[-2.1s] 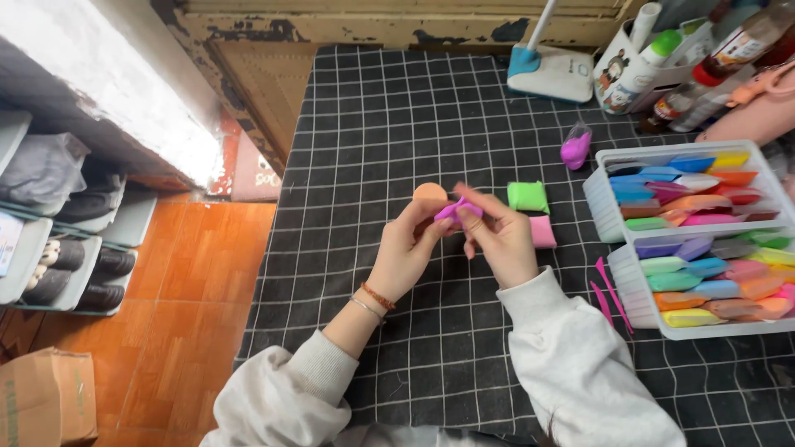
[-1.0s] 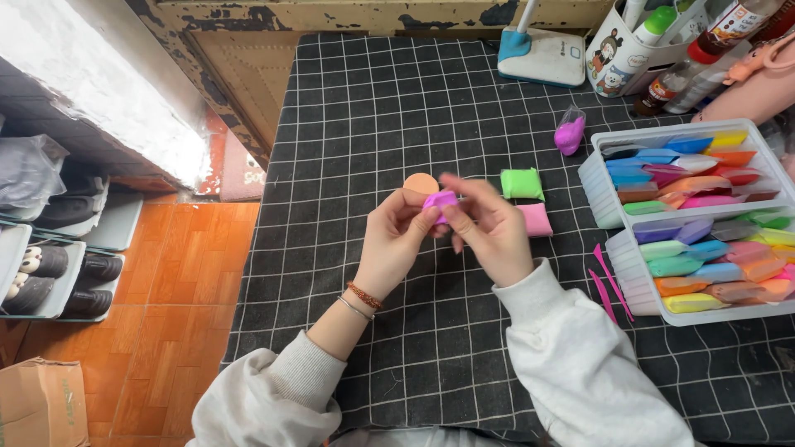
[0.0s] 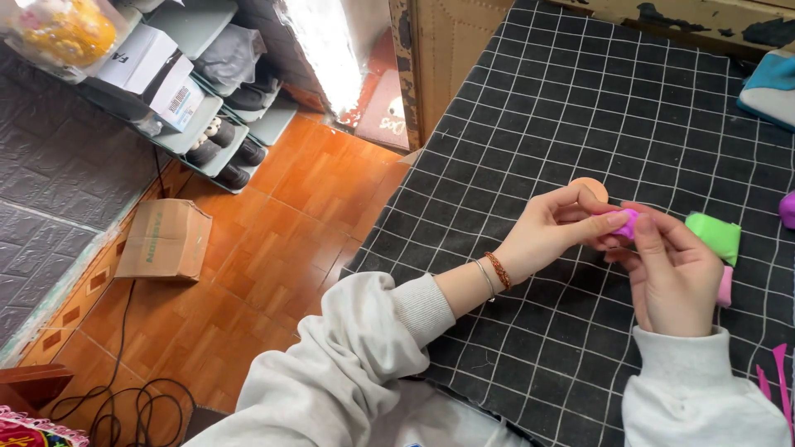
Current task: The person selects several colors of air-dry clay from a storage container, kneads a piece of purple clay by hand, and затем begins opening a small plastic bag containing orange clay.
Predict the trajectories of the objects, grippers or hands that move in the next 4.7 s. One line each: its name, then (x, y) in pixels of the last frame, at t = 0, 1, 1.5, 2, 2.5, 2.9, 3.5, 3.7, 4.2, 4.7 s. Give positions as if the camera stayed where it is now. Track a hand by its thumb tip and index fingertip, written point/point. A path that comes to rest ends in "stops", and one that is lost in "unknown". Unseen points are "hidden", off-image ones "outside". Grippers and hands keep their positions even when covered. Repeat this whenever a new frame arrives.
purple clay lump: (625, 223) (619, 227) (627, 228) (648, 237) (625, 224) (624, 237) (635, 238) (623, 227) (628, 248) (629, 239)
left hand: (618, 223)/(604, 230) (620, 233)/(623, 220) (613, 208)/(624, 225) (627, 238)/(626, 252) (617, 220)/(632, 220) (609, 234)/(615, 247) (615, 211)/(633, 241) (618, 225)/(633, 227) (617, 246)/(611, 252) (621, 220)/(638, 229)
right hand: (640, 219)/(627, 207) (633, 227)/(650, 196) (623, 232)/(626, 203) (650, 221)/(637, 223) (636, 234)/(640, 196) (616, 252)/(609, 205) (642, 217)/(647, 206) (633, 247)/(629, 203) (605, 249)/(611, 219) (626, 235)/(622, 208)

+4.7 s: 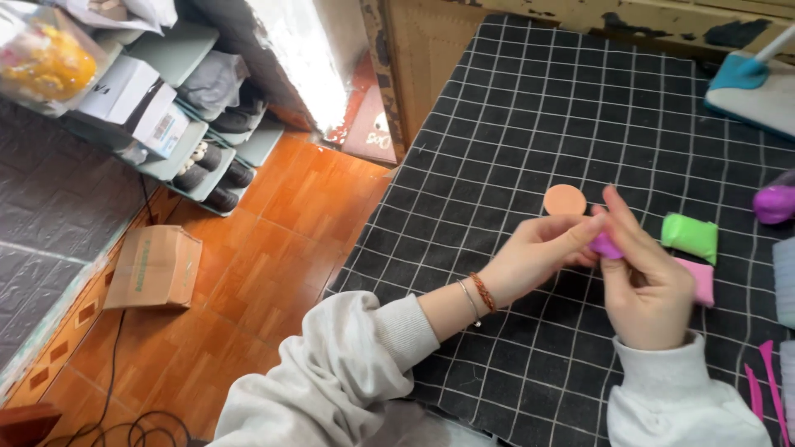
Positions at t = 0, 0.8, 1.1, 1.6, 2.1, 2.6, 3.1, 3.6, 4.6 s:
purple clay lump: (605, 242) (613, 244) (584, 236) (589, 244) (607, 248) (592, 238) (595, 243) (594, 226) (593, 241)
left hand: (595, 224)/(614, 232) (594, 223)/(620, 237) (599, 236)/(607, 249) (582, 240)/(595, 248) (585, 230)/(599, 265) (589, 232)/(599, 242) (597, 224)/(596, 253) (572, 203)/(567, 244) (587, 214)/(589, 257)
right hand: (601, 238)/(595, 213) (602, 234)/(599, 224) (610, 236)/(580, 223) (585, 269)/(597, 214) (601, 244)/(611, 225) (602, 258)/(610, 204) (603, 229)/(598, 220) (606, 226)/(610, 199) (602, 232)/(601, 219)

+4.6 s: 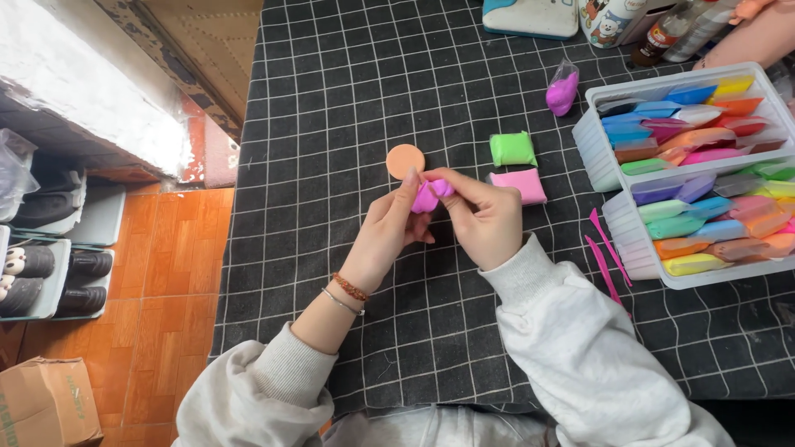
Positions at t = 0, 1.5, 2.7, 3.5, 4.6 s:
purple clay lump: (430, 195) (423, 197) (422, 201) (629, 137) (619, 129)
bag of purple clay: (562, 92) (562, 92) (562, 92) (562, 92) (514, 137)
left hand: (415, 173)/(437, 209) (426, 193)/(433, 213) (422, 182)/(430, 214) (526, 125)/(521, 118) (531, 106)/(536, 123)
right hand: (431, 185)/(425, 174) (421, 211)/(404, 170) (403, 228)/(406, 166) (665, 106)/(659, 64) (648, 100)/(606, 110)

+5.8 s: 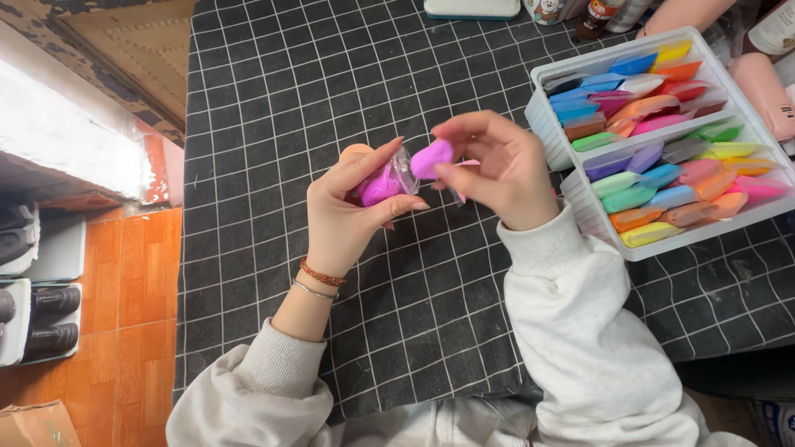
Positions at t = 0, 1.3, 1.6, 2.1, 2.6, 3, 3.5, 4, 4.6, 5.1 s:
bag of purple clay: (386, 181) (379, 183) (382, 186) (385, 183) (387, 190) (388, 183) (394, 195) (385, 188) (495, 104) (495, 104)
bag of orange clay: (643, 109) (643, 109) (643, 109) (643, 109) (643, 109) (643, 109) (643, 109) (643, 109) (643, 109) (632, 124)
left hand: (426, 204)/(395, 138) (405, 182)/(387, 146) (407, 182)/(389, 149) (413, 183)/(391, 147) (412, 189)/(393, 155) (419, 193)/(412, 161) (400, 166)/(406, 161) (391, 165)/(394, 165) (303, 144)/(319, 125) (353, 159)/(364, 144)
right hand: (431, 172)/(437, 130) (390, 182)/(395, 171) (395, 180)/(396, 172) (397, 173)/(400, 167) (403, 176)/(404, 175) (405, 164)/(407, 160) (410, 168)/(412, 170) (403, 175)/(406, 170) (549, 111)/(540, 97) (663, 130)/(645, 114)

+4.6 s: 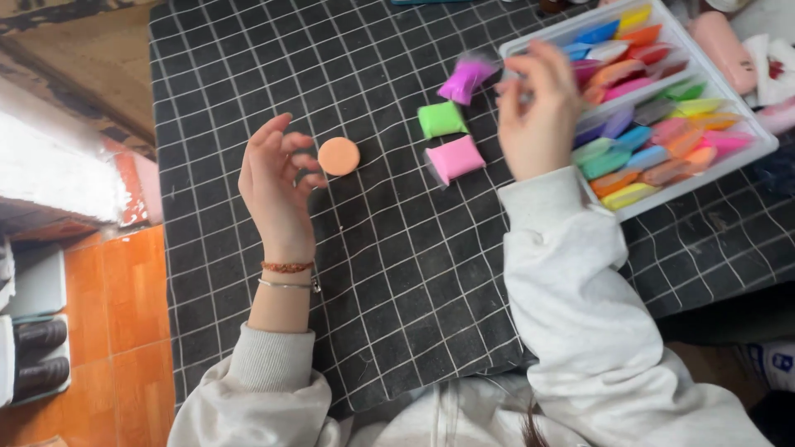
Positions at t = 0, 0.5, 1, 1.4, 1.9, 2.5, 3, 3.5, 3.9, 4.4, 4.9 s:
bag of orange clay: (615, 75) (599, 89) (376, 139) (387, 157) (400, 128) (390, 144) (395, 151) (378, 162) (370, 161) (372, 162) (373, 154)
left hand: (274, 137)/(288, 117) (327, 148)/(337, 132) (360, 144)/(364, 121) (380, 155)/(377, 140) (399, 161)/(378, 157) (394, 168)/(393, 170) (386, 177)/(399, 187) (391, 187)/(389, 199) (388, 192)/(385, 205) (388, 194)/(385, 208) (369, 180)/(363, 205)
right hand: (517, 83)/(508, 69) (629, 91)/(610, 78) (405, 145)/(411, 102) (409, 148)/(407, 144) (417, 146)/(425, 141) (387, 180)/(391, 167) (390, 185)/(394, 175) (391, 179)/(393, 169) (393, 188)/(390, 182) (394, 188)/(388, 185) (387, 179)/(390, 181)

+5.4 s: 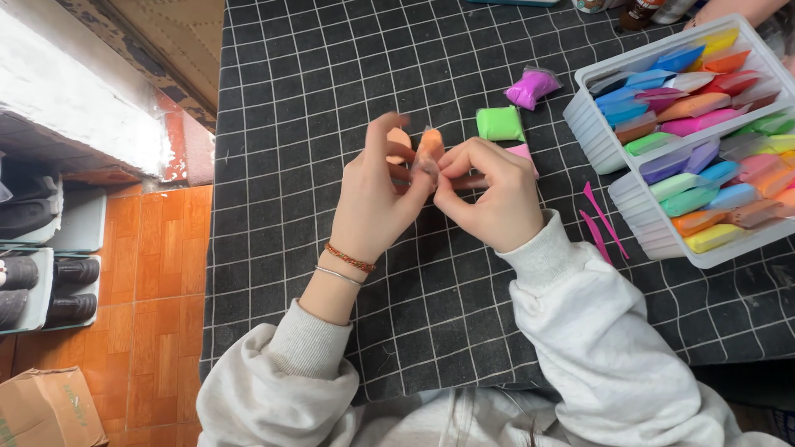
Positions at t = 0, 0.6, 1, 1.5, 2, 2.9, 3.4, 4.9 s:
bag of orange clay: (429, 153) (430, 157) (433, 153) (427, 163) (425, 162) (428, 154) (439, 154) (426, 169)
left hand: (427, 164)/(406, 121) (443, 186)/(435, 124) (440, 177)/(426, 122) (437, 181)/(425, 131) (436, 181)/(421, 130) (439, 167)/(424, 115) (417, 141)/(423, 130) (413, 137)/(417, 148)
right hand: (433, 175)/(447, 178) (462, 150)/(450, 143) (464, 151)/(448, 146) (455, 166)/(438, 163) (457, 165)/(438, 169) (457, 171)/(432, 155) (444, 179)/(444, 142) (434, 193)/(424, 162)

